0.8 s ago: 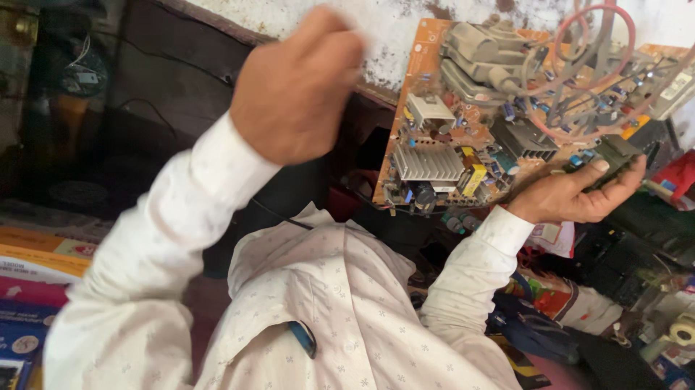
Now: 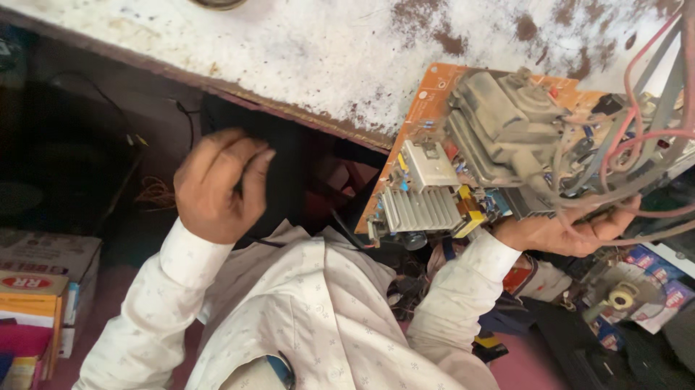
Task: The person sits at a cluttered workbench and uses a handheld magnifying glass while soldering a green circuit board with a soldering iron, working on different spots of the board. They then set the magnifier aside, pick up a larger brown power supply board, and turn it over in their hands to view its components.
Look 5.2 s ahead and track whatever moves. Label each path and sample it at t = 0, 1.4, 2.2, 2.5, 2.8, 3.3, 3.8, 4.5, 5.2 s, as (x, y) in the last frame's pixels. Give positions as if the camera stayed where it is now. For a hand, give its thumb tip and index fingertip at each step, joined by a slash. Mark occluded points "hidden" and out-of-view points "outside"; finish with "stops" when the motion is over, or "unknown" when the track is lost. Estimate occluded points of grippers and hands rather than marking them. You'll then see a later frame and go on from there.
brown power supply circuit board: (527, 173) (521, 133) (525, 144) (524, 144) (518, 139) (524, 141) (518, 139) (498, 131) (480, 144)
left hand: (266, 150)/(261, 144) (395, 74)/(372, 79) (405, 164)/(420, 158) (406, 145)/(403, 136) (408, 143)/(417, 123) (192, 166)/(190, 172) (309, 227)/(293, 186) (359, 268)/(357, 233) (360, 258)/(362, 237)
right hand: (600, 200)/(633, 196) (599, 196)/(633, 194) (603, 197)/(635, 194) (600, 197)/(636, 195) (596, 193)/(631, 192) (604, 197)/(636, 194) (597, 191)/(634, 192) (589, 184)/(627, 183) (584, 191)/(620, 188)

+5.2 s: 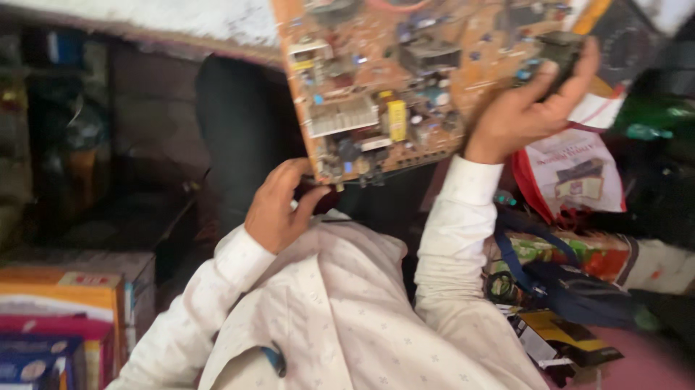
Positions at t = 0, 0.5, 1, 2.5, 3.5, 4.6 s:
brown power supply circuit board: (426, 60) (430, 42) (434, 45) (437, 73) (429, 57) (403, 96)
left hand: (323, 190)/(315, 166) (325, 184)/(311, 161) (321, 183)/(307, 165) (325, 188)/(319, 167) (318, 188)/(312, 164) (300, 171)/(293, 148)
right hand: (554, 66)/(592, 45) (555, 66)/(593, 41) (550, 67)/(589, 43) (537, 73)/(582, 46) (564, 67)/(607, 26) (540, 33)/(556, 29)

